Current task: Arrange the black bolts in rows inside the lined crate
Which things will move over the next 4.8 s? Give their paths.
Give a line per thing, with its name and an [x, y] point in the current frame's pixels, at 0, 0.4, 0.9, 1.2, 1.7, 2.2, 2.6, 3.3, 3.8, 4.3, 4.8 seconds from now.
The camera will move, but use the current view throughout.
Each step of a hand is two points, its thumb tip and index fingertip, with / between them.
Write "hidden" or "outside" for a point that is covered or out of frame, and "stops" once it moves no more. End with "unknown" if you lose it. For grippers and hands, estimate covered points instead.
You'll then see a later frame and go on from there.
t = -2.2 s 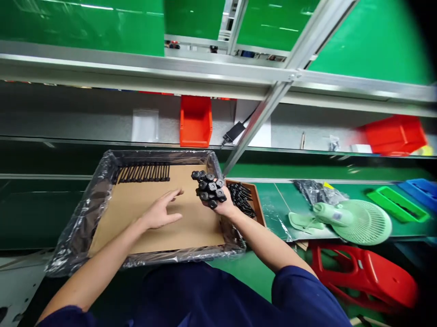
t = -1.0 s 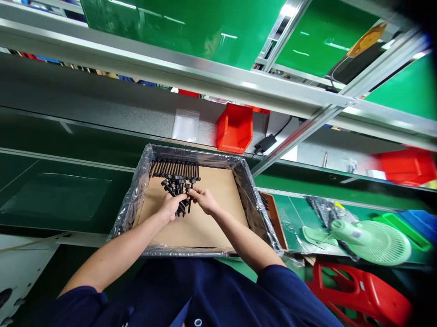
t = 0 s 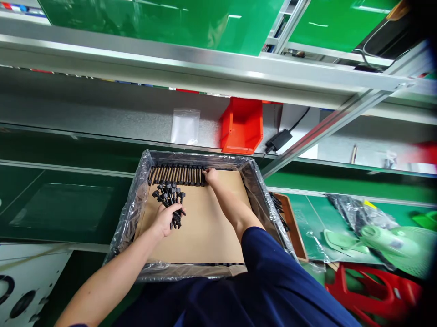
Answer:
bunch of black bolts: [171, 200] [171, 201] [169, 201] [172, 202] [172, 202] [171, 203] [172, 203] [176, 203] [176, 202] [178, 202] [181, 203]
black bolt: hidden [183, 204] [195, 198] [214, 179] [208, 177] [207, 177] [207, 177] [207, 177] hidden hidden hidden
black bolt: hidden hidden hidden [183, 201] [182, 200] [181, 200] [182, 205] [212, 179] [210, 178] stops
left hand: [182, 205]/[181, 205] [182, 205]/[182, 206] [184, 205]/[184, 205] [185, 208]/[185, 208] [184, 208]/[183, 209] [184, 208]/[183, 209] [185, 208]/[186, 208] [188, 210]/[185, 210] [188, 209]/[185, 210] [189, 211]/[190, 210] [193, 211]/[192, 207]
right hand: [203, 172]/[204, 173] [196, 181]/[196, 185] [196, 193]/[196, 193] [216, 183]/[211, 181] [212, 182]/[206, 179] [212, 181]/[207, 176] [183, 207]/[182, 210] [212, 175]/[213, 178] [212, 172]/[210, 174] [186, 206]/[186, 207] [189, 203]/[193, 205]

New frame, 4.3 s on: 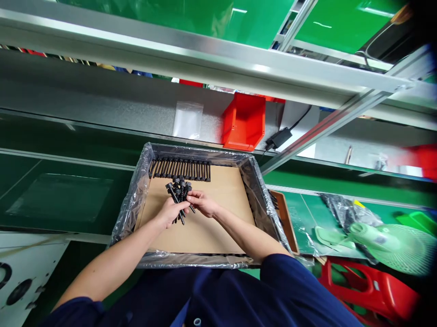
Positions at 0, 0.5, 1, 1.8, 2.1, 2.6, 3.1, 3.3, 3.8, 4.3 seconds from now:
bunch of black bolts: [179, 194] [182, 195] [165, 186] [172, 192] [176, 191] [183, 195] [180, 195] [184, 197] [183, 197] [188, 199]
black bolt: [190, 199] [194, 195] [213, 180] [212, 172] [213, 172] [213, 172] [213, 172] [213, 172] hidden hidden
black bolt: hidden hidden hidden hidden hidden [201, 190] [227, 175] [220, 174] [216, 173] [216, 172]
left hand: [190, 203]/[190, 203] [193, 203]/[192, 199] [180, 189]/[177, 188] [185, 195]/[182, 193] [188, 196]/[186, 194] [191, 204]/[190, 204] [189, 203]/[186, 203] [189, 206]/[186, 207] [188, 205]/[184, 207] [196, 210]/[194, 212]
right hand: [187, 198]/[187, 199] [190, 195]/[194, 197] [211, 181]/[210, 179] [218, 178]/[211, 172] [205, 183]/[203, 183] [194, 191]/[198, 193] [226, 172]/[227, 173] [218, 172]/[220, 171] [217, 168]/[216, 170] [192, 196]/[189, 198]

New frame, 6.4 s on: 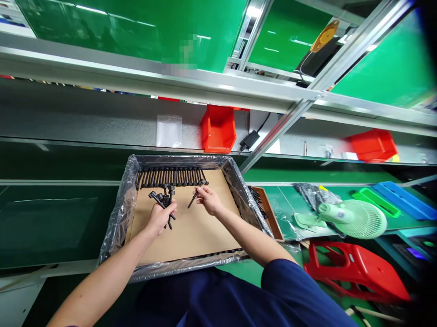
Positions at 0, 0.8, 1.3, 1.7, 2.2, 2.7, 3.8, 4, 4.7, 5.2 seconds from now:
bunch of black bolts: [165, 200] [160, 200] [173, 194] [182, 198] stops
black bolt: [195, 195] [206, 178] [206, 177] [210, 175] hidden hidden hidden hidden hidden hidden
black bolt: hidden hidden hidden [195, 205] [209, 181] [209, 178] [212, 175] [212, 175] hidden hidden
black bolt: hidden hidden hidden hidden hidden [193, 192] [195, 202] [197, 197] [211, 177] [211, 176]
left hand: [177, 203]/[175, 202] [173, 202]/[170, 201] [187, 193]/[181, 193] [197, 200]/[191, 201] [197, 202]/[192, 200] [196, 200]/[189, 199] [197, 200]/[193, 201] [198, 201]/[193, 200] [193, 199]/[187, 199] [194, 198]/[188, 200]
right hand: [197, 188]/[197, 191] [204, 173]/[205, 176] [206, 173]/[204, 175] [193, 200]/[192, 204] [207, 181]/[209, 185] [213, 181]/[207, 180] [194, 198]/[191, 204] [195, 193]/[194, 198] [208, 174]/[210, 176] [209, 173]/[208, 176]

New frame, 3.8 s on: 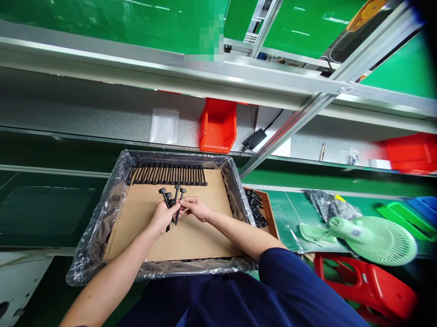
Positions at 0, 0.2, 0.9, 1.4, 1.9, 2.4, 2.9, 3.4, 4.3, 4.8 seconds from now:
bunch of black bolts: [170, 201] [170, 200] [167, 201] [168, 202] [168, 204] [172, 207] [176, 208] [170, 203] [170, 203] [173, 204]
black bolt: [180, 205] [183, 200] [208, 177] [207, 177] [206, 175] [206, 175] hidden hidden hidden hidden
black bolt: hidden hidden [179, 192] [182, 194] [190, 200] [214, 177] [208, 177] [210, 176] hidden hidden
black bolt: hidden hidden hidden hidden hidden [176, 219] [181, 218] [181, 212] [214, 177] [211, 178]
right hand: [181, 200]/[178, 205] [182, 195]/[182, 199] [206, 173]/[207, 176] [206, 172]/[205, 175] [193, 190]/[192, 194] [215, 181]/[214, 181] [210, 179]/[208, 179] [190, 194]/[189, 198] [212, 177]/[213, 178] [211, 175]/[210, 176]

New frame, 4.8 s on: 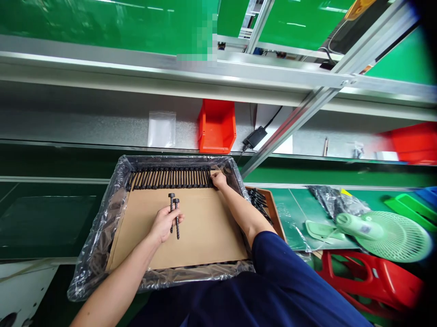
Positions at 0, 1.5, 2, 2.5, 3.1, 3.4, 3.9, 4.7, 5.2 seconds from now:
black bolt: [177, 218] [216, 178] [214, 179] [212, 180] [213, 178] [214, 178] [214, 178] [214, 178] hidden
black bolt: [171, 205] [177, 209] [177, 210] [178, 210] [178, 210] [178, 210] [182, 216] [191, 214] [220, 176]
left hand: [182, 210]/[181, 206] [188, 212]/[186, 211] [188, 213]/[187, 212] [188, 213]/[187, 211] [189, 214]/[188, 212] [189, 213]/[188, 213] [186, 213]/[191, 216] [185, 211]/[182, 203] [186, 215]/[186, 210]
right hand: [212, 176]/[211, 178] [217, 181]/[211, 179] [217, 185]/[211, 184] [217, 185]/[211, 183] [209, 186]/[209, 182] [209, 186]/[209, 179] [191, 200]/[185, 204] [198, 219]/[194, 220] [220, 180]/[221, 179]

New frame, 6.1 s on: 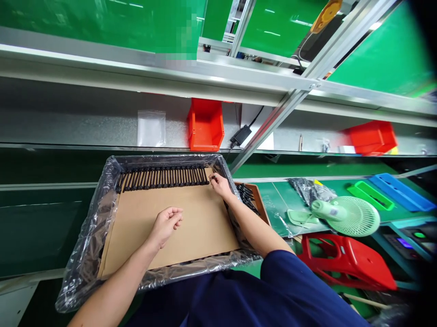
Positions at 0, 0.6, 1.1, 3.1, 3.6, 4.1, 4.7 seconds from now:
left hand: [183, 213]/[182, 212] [183, 214]/[183, 212] [182, 214]/[181, 211] [182, 217]/[182, 212] [180, 214]/[179, 210] [175, 209]/[169, 207] [158, 208]/[153, 205]
right hand: [212, 180]/[208, 178] [214, 177]/[211, 175] [210, 174]/[210, 174] [206, 185]/[205, 181] [252, 184]/[254, 176] [253, 231]/[251, 216] [259, 236]/[251, 217]

